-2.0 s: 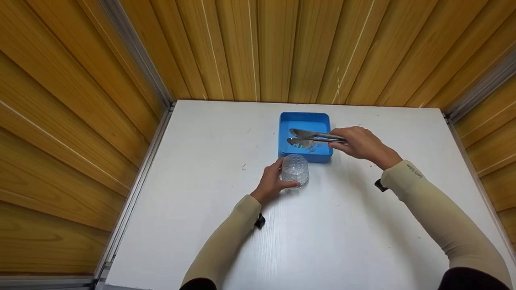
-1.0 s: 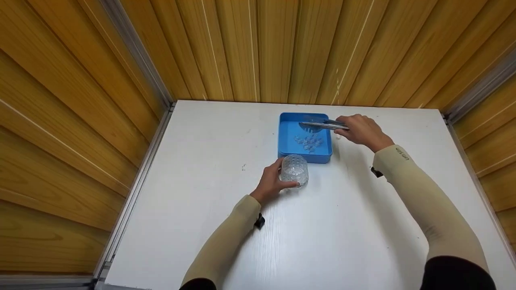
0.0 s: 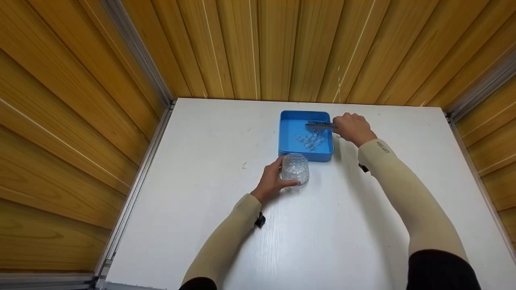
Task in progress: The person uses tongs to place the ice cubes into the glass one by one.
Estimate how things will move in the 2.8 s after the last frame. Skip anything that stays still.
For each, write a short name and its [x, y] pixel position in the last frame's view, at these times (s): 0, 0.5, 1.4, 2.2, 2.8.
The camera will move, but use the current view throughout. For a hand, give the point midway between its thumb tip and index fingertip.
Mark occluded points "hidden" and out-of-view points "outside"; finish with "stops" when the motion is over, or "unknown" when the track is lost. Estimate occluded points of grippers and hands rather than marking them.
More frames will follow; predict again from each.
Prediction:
clear ice cube: [316, 130] [316, 131] [316, 125] [311, 120] [306, 129]

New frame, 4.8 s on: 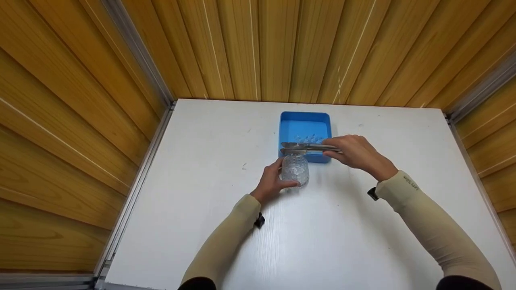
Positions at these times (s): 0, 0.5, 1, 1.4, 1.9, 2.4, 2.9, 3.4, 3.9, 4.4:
metal tongs: [311, 147] [311, 147] [314, 138] [317, 132] [317, 128] [313, 128] stops
right hand: [327, 154] [326, 155] [329, 146] [331, 139] [330, 133] [327, 135] [325, 134] [323, 135] [324, 135] [326, 132]

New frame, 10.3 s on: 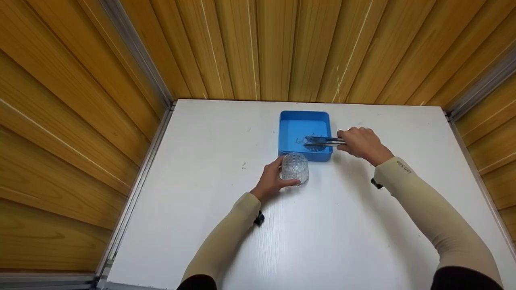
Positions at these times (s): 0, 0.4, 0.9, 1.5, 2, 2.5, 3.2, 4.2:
clear ice cube: hidden [314, 144] [313, 144] [312, 139] [310, 135] [309, 135] [308, 134] [298, 149]
right hand: [343, 148] [343, 148] [344, 148] [343, 145] [341, 143] [340, 144] [341, 143] [335, 156]

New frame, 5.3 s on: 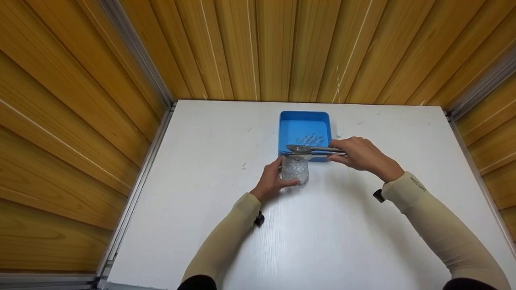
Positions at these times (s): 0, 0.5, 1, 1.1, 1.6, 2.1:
metal tongs: [317, 151] [316, 150] [319, 144] [319, 142] [322, 133] [324, 128]
right hand: [334, 160] [334, 160] [334, 153] [335, 150] [338, 141] [339, 136]

